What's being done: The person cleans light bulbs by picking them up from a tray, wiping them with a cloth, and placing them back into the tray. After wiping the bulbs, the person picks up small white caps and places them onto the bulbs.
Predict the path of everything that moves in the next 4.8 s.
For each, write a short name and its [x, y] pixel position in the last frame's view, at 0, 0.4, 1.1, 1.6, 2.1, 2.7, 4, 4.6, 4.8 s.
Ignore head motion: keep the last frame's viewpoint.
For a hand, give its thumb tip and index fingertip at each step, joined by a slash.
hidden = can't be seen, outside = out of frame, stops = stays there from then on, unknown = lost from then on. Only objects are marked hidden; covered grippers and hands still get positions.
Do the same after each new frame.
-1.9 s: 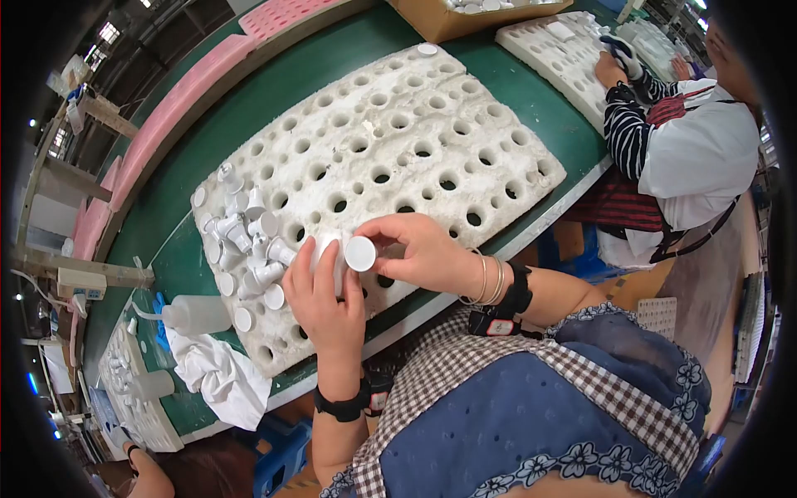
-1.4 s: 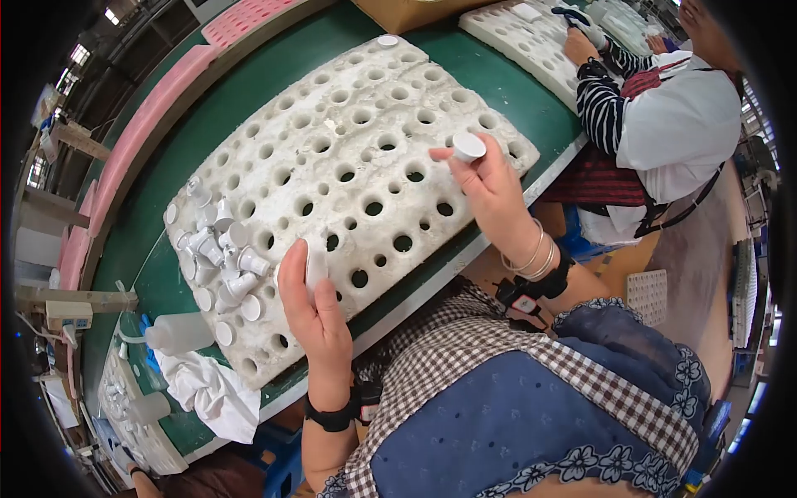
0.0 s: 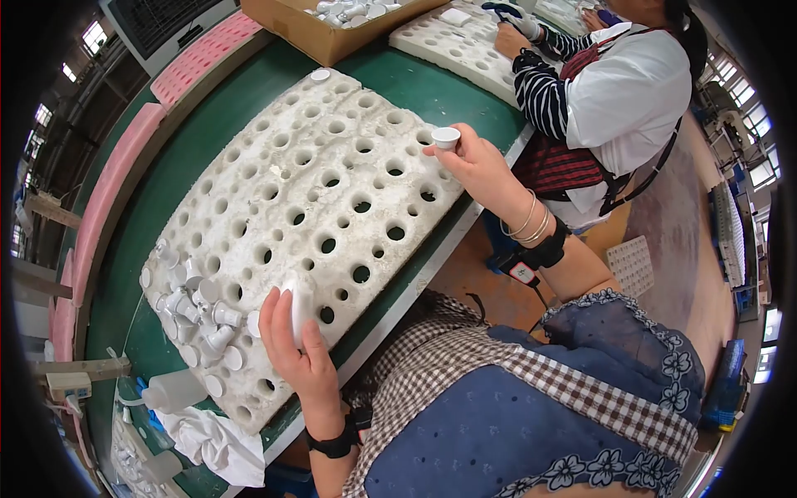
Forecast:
small white light bulb: [446, 139] [445, 139] [445, 137] [425, 122] [441, 135] [429, 135] [429, 120] [434, 127] [443, 122]
white sponge pad: [300, 309] [299, 307] [300, 307] [303, 306] [317, 289] [338, 267] [432, 184] [441, 163] [436, 182]
right hand: [435, 151]/[446, 142] [435, 152]/[444, 142] [435, 148]/[444, 140] [417, 136]/[427, 125] [433, 147]/[442, 137] [423, 149]/[428, 139] [429, 134]/[428, 126] [431, 139]/[436, 125] [441, 138]/[439, 120]

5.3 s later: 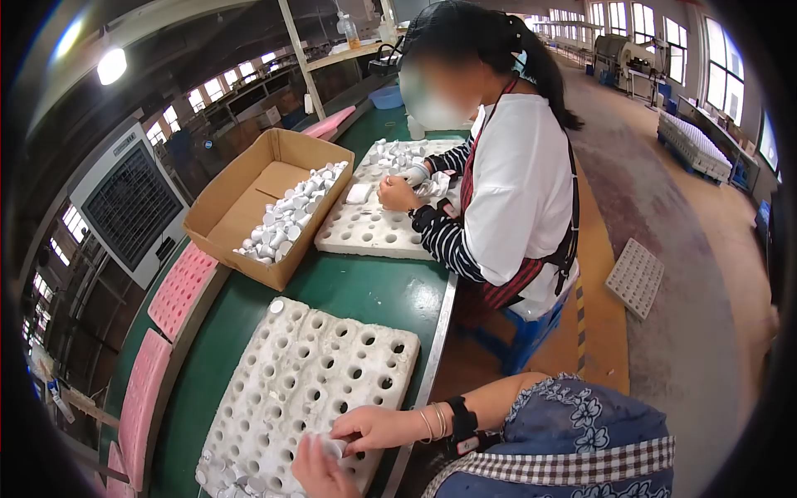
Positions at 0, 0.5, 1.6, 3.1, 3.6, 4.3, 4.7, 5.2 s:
small white light bulb: [335, 447] [331, 461] [318, 467] [325, 469] [324, 473] [317, 469] [324, 470] [336, 477]
white sponge pad: [320, 448] [313, 471] [306, 489] [306, 476] [295, 487] [293, 486] [294, 482] [316, 488]
left hand: [332, 456]/[321, 438] [318, 476]/[304, 463] outside/[297, 486] [311, 488]/[296, 474] [301, 488]/[285, 477] [291, 495]/[281, 481] [308, 489]/[296, 478] [323, 488]/[307, 476]
right hand: [348, 451]/[335, 439] [343, 468]/[337, 457] [323, 478]/[310, 465] [329, 478]/[320, 469] [318, 465]/[306, 466] [322, 472]/[307, 463] [321, 461]/[309, 466] [324, 469]/[316, 481]

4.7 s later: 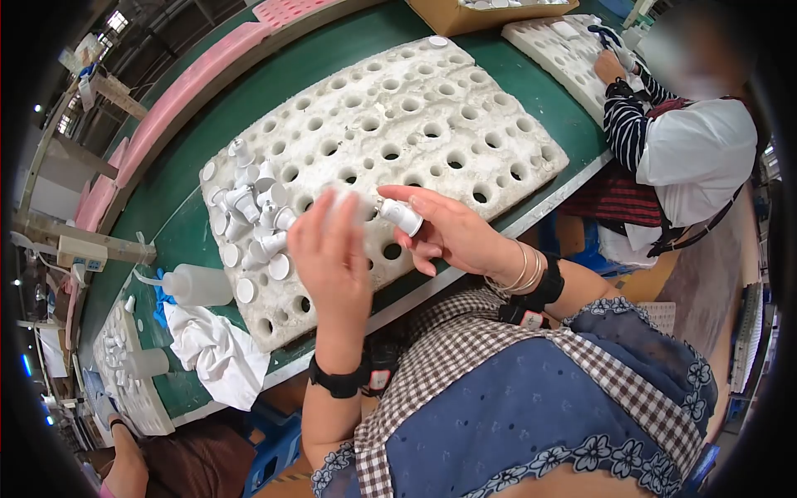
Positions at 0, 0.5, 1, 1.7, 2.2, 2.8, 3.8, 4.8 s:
small white light bulb: [401, 215] [404, 234] [395, 214] [393, 220] [399, 214] [294, 303] [265, 370] hidden
white sponge pad: [347, 209] [369, 232] [329, 216] [328, 206] [338, 208] [331, 234] stops
left hand: [363, 228]/[363, 202] [386, 237]/[375, 209] [336, 222]/[329, 196] [347, 226]/[344, 198] [360, 228]/[350, 197] [229, 349]/[213, 347] [190, 375]/[203, 350] [248, 359]/[236, 354]
right hand: [414, 198]/[381, 199] [404, 213]/[369, 226] [399, 237]/[382, 197] [407, 209]/[380, 216] [413, 200]/[386, 216] [296, 289]/[283, 314] [258, 359]/[259, 387] outside

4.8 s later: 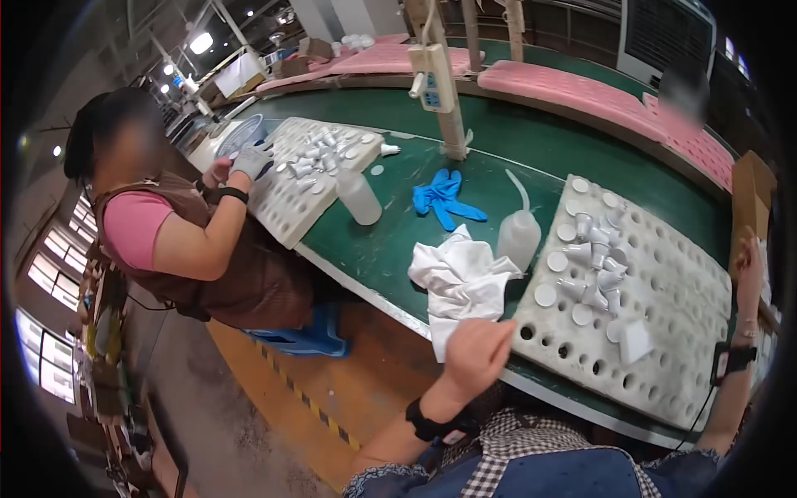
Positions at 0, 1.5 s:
left hand: [513, 334]/[517, 324] [594, 353]/[601, 343]
right hand: [749, 245]/[745, 232] [670, 296]/[673, 267]

